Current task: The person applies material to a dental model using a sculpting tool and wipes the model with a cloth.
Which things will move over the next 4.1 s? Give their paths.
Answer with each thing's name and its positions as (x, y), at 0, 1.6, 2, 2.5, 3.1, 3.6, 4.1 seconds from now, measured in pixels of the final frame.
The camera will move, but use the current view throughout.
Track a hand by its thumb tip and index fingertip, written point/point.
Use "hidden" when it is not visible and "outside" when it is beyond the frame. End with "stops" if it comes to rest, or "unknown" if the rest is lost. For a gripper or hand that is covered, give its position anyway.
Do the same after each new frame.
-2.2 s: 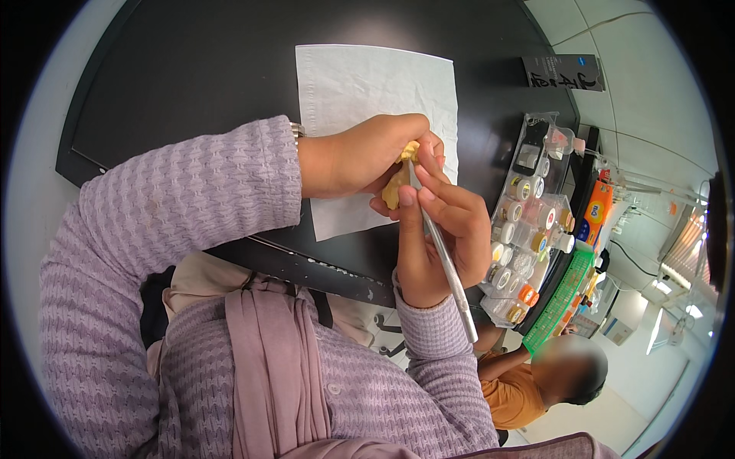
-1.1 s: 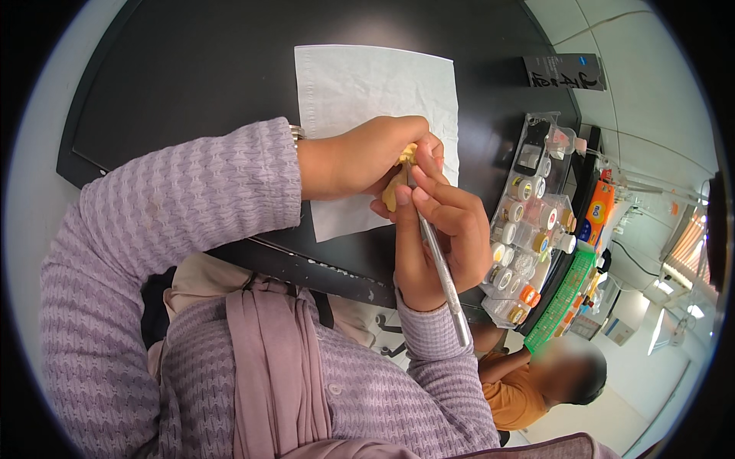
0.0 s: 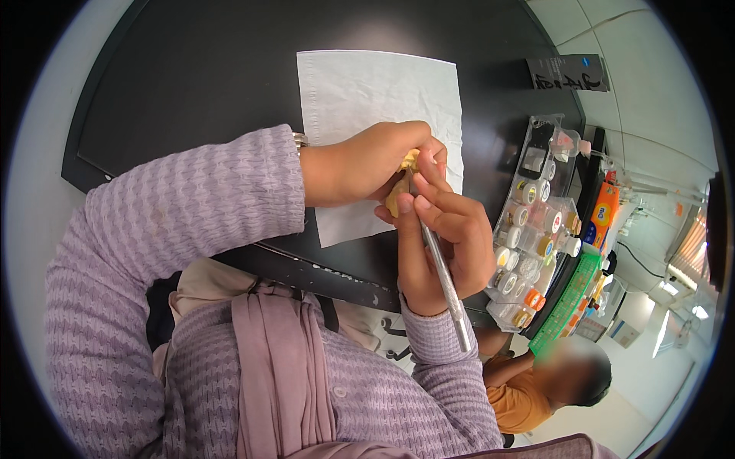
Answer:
yellow dental model: (402, 184) (415, 189) (413, 190) (413, 186) (409, 196) (402, 208) (398, 207)
metal sculpting tool: (438, 259) (491, 236) (487, 232) (495, 229) (505, 206) (491, 198) (501, 193)
left hand: (434, 140)/(430, 187) (430, 147)/(437, 199) (430, 150)/(432, 202) (425, 140)/(435, 194) (437, 143)/(432, 216) (428, 147)/(435, 223) (429, 138)/(425, 223)
right hand: (399, 203)/(415, 203) (448, 220)/(489, 221) (452, 227)/(480, 221) (453, 226)/(493, 214) (485, 205)/(501, 194) (469, 196)/(499, 184) (467, 186)/(510, 175)

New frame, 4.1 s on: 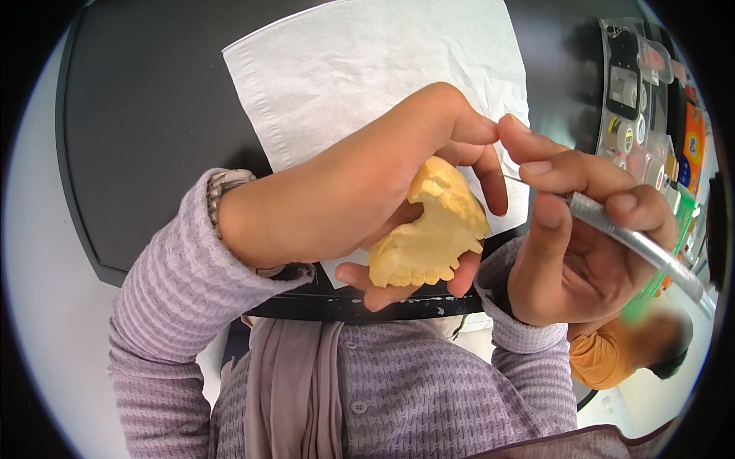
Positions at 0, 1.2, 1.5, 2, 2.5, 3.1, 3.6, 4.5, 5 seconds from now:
metal sculpting tool: (604, 220) (578, 239) (573, 237) (569, 241) (556, 252) (568, 235) (568, 236) (564, 234) (578, 226)
left hand: (458, 101)/(485, 230) (458, 97)/(486, 212) (465, 100)/(487, 224) (464, 113)/(483, 215) (463, 120)/(476, 219) (463, 122)/(487, 213) (469, 119)/(490, 211) (465, 103)/(487, 199) (460, 115)/(480, 207)
right hand: (542, 196)/(622, 184) (521, 210)/(608, 210) (514, 208)/(604, 215) (507, 210)/(594, 218) (501, 216)/(549, 216) (499, 205)/(583, 211) (508, 200)/(588, 207) (498, 188)/(589, 186) (508, 191)/(601, 193)

